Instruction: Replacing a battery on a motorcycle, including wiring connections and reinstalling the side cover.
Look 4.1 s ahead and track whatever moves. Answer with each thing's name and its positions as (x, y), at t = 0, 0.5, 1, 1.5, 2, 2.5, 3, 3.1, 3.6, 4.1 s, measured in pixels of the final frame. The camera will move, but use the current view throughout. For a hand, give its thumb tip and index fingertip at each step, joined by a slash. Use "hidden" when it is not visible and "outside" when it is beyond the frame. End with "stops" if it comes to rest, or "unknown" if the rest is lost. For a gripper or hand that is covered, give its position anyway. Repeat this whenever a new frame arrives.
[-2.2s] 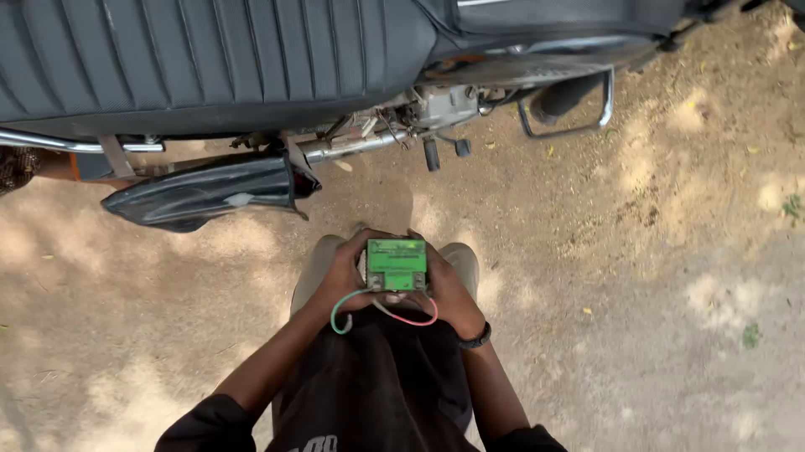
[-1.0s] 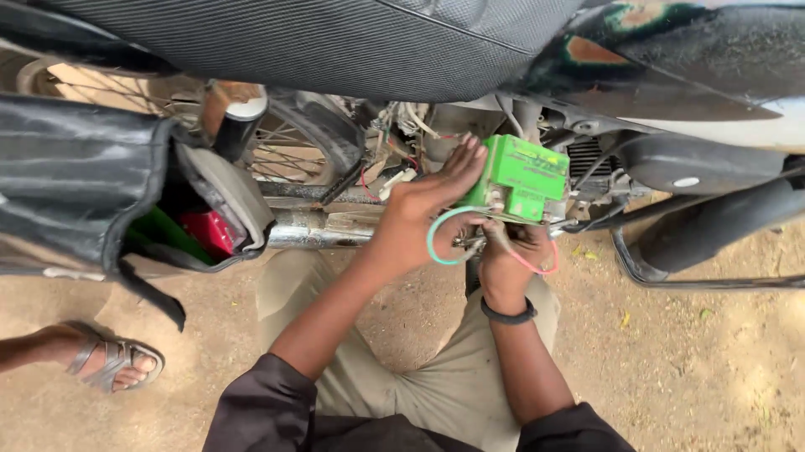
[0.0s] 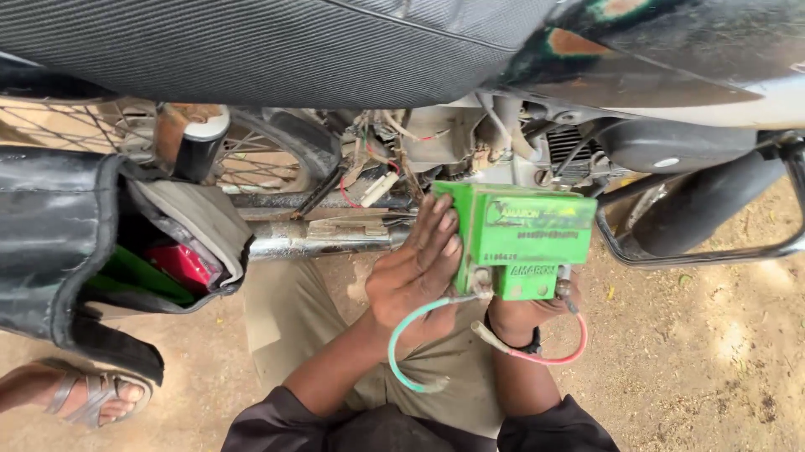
green battery with leads: (518, 241) (477, 259) (400, 294) (427, 308) (428, 306) (451, 321) (528, 276) (541, 264) (549, 251) (535, 250)
wire harness with white fuse holder: (379, 169) (379, 169) (379, 169) (379, 169) (379, 169) (379, 169) (379, 169) (379, 169) (394, 164) (398, 173)
left hand: (464, 271)/(463, 240) (490, 338)/(413, 256) (452, 341)/(353, 276) (461, 355)/(378, 297) (437, 355)/(380, 301) (478, 361)/(415, 319) (414, 242)/(415, 226) (397, 195)/(399, 182) (407, 170)/(393, 163) (379, 156)/(393, 169)
right hand: (518, 253)/(537, 250) (464, 339)/(489, 298) (451, 372)/(458, 301) (467, 342)/(481, 282) (430, 333)/(458, 252) (438, 327)/(458, 265) (487, 308)/(516, 245) (505, 300)/(523, 252) (522, 281)/(529, 242) (504, 282)/(524, 231)

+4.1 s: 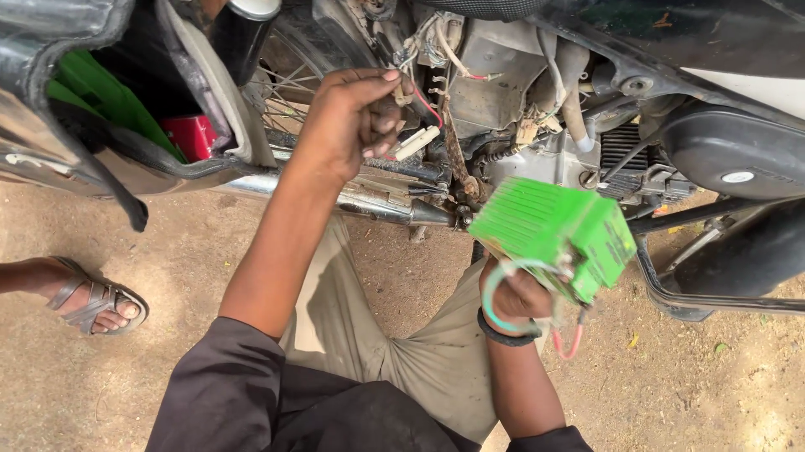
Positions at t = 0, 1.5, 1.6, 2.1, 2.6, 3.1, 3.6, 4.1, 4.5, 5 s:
green battery with leads: (553, 235) (570, 197) (569, 199) (577, 196) (595, 195) (565, 177) (532, 86) (518, 103) (499, 81) (496, 83)
wire harness with white fuse holder: (415, 113) (417, 109) (419, 112) (421, 103) (421, 103) (450, 30) (428, 88) (427, 13) (423, 8) (419, 16)
rusty metal battery strap: (454, 151) (454, 151) (454, 151) (460, 135) (466, 141) (465, 140) hidden hidden hidden hidden
left hand: (396, 72)/(409, 94) (391, 74)/(400, 98) (394, 80)/(407, 98) (485, 166)/(481, 126) (470, 165)/(469, 130) (443, 67)/(473, 38) (471, 23)/outside (462, 44)/(478, 34) (438, 36)/(456, 26) (455, 32)/(470, 7)
right hand: (507, 265)/(546, 210) (514, 218)/(596, 198) (515, 220)/(602, 201) (531, 214)/(594, 194) (557, 209)/(589, 192) (526, 193)/(547, 173) (486, 148)/(515, 102) (485, 155)/(568, 96) (483, 127)/(563, 69) (478, 132)/(486, 110)

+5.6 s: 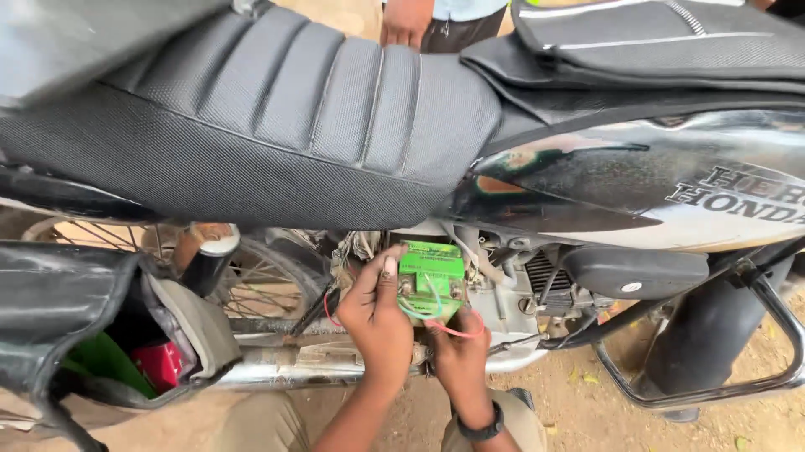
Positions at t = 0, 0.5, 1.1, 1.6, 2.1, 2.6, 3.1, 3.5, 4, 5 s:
green battery with leads: (430, 279) (435, 271) (433, 272) (428, 260) (426, 251) (419, 254) (426, 241) (428, 249) stops
wire harness with white fuse holder: (357, 254) (365, 251) (360, 261) (360, 252) (363, 272) (363, 272) (363, 272) (363, 272) (363, 272) (398, 273)
left hand: (390, 263)/(397, 249) (394, 270)/(403, 255) (398, 270)/(395, 252) (386, 276)/(385, 261) (435, 343)/(405, 300) (424, 340)/(399, 309) (418, 340)/(388, 292) (393, 294)/(377, 278) (356, 257)/(356, 251) (411, 277)/(410, 270)
right hand: (430, 321)/(439, 311) (440, 310)/(454, 278) (439, 297)/(454, 278) (437, 290)/(452, 289) (405, 286)/(425, 276) (392, 276)/(422, 281) (411, 259)/(446, 269) (452, 271)/(456, 262) (457, 252)/(451, 238) (447, 295)/(448, 273)

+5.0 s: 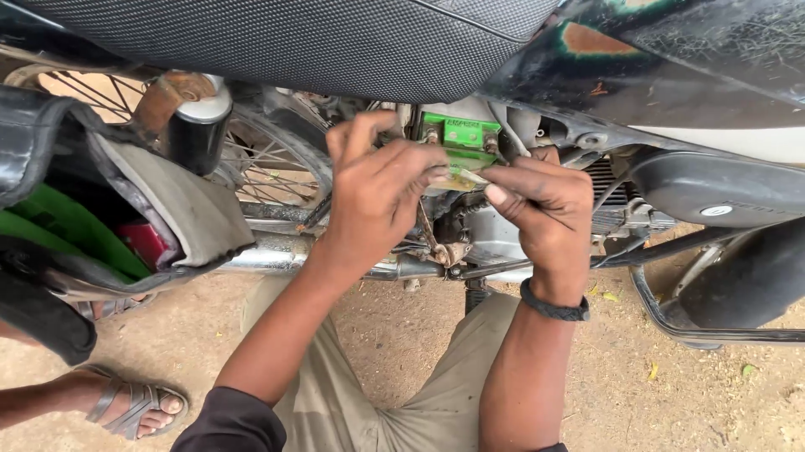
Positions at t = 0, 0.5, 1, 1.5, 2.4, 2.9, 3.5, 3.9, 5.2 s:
wire harness with white fuse holder: (421, 163) (428, 168) (428, 170) (428, 167) (421, 158) (417, 165) (419, 162) (424, 159) (437, 148)
left hand: (440, 167)/(439, 157) (447, 177)/(456, 161) (441, 171)/(450, 159) (441, 177)/(445, 155) (418, 158)/(430, 159) (415, 160)/(427, 147) (413, 157)/(427, 150) (428, 162)/(428, 158) (421, 163)/(434, 141)
right hand: (483, 198)/(489, 169) (475, 194)/(479, 172) (473, 191)/(476, 171) (465, 181)/(469, 167) (463, 154)/(465, 157) (464, 162)/(467, 160) (450, 160)/(454, 155) (461, 158)/(457, 158) (474, 153)/(472, 155)

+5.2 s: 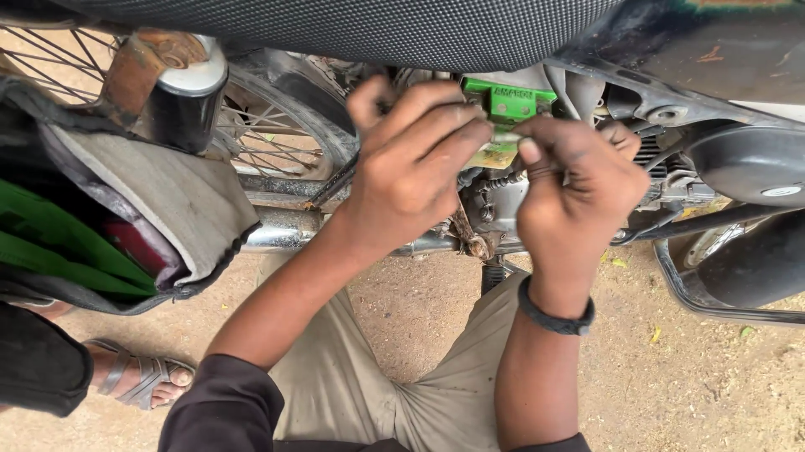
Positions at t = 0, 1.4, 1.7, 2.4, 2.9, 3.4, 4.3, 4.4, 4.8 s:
wire harness with white fuse holder: (478, 132) (407, 109) (399, 131) (397, 125) (404, 131) (406, 132) (397, 123) (404, 145) (406, 149)
left hand: (456, 149)/(477, 123) (418, 192)/(428, 159) (376, 130)/(385, 118) (385, 108)/(388, 134) (398, 111)/(402, 147) (407, 112)/(404, 146) (412, 126)/(410, 158) (400, 123)/(392, 161) (397, 116)/(406, 150)
right hand: (524, 139)/(524, 143) (446, 171)/(455, 153) (441, 166)/(443, 148) (417, 165)/(423, 160) (420, 170)/(420, 158) (438, 160)/(443, 156) (456, 162)/(446, 163) (446, 164)/(438, 175) (415, 180)/(435, 171)

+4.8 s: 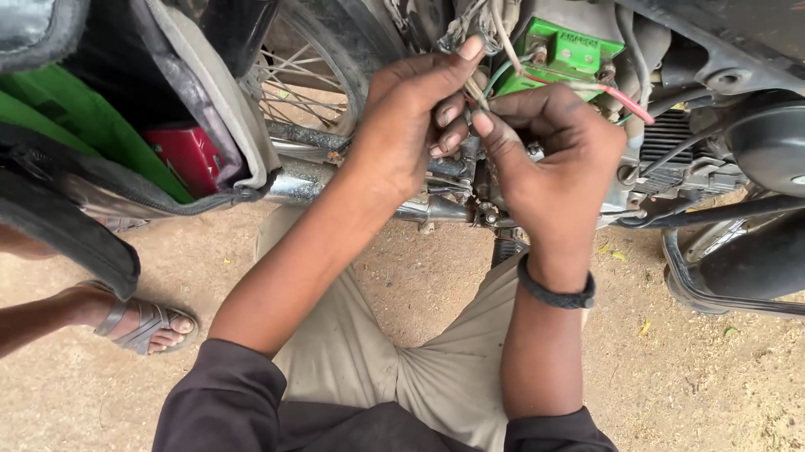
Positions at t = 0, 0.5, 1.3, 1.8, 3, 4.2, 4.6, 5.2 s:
wire harness with white fuse holder: (474, 85) (491, 81) (494, 144) (581, 57) (565, 43) (593, 60) stops
rusty metal battery strap: hidden hidden (512, 194) (512, 194) (512, 194) (538, 159) (557, 149) (561, 150)
left hand: (472, 49)/(472, 88) (492, 45)/(473, 96) (474, 155)/(483, 163) (598, 95)/(605, 101) (563, 55)/(583, 24) (528, 185)/(575, 106) (569, 170)/(558, 95) (558, 175)/(537, 159)
right hand: (478, 120)/(499, 112) (514, 105)/(518, 119) (595, 149)/(608, 136) (577, 123)/(593, 114) (584, 148)/(581, 121) (575, 186)/(586, 174) (572, 171)/(588, 168) (570, 172)/(607, 161)

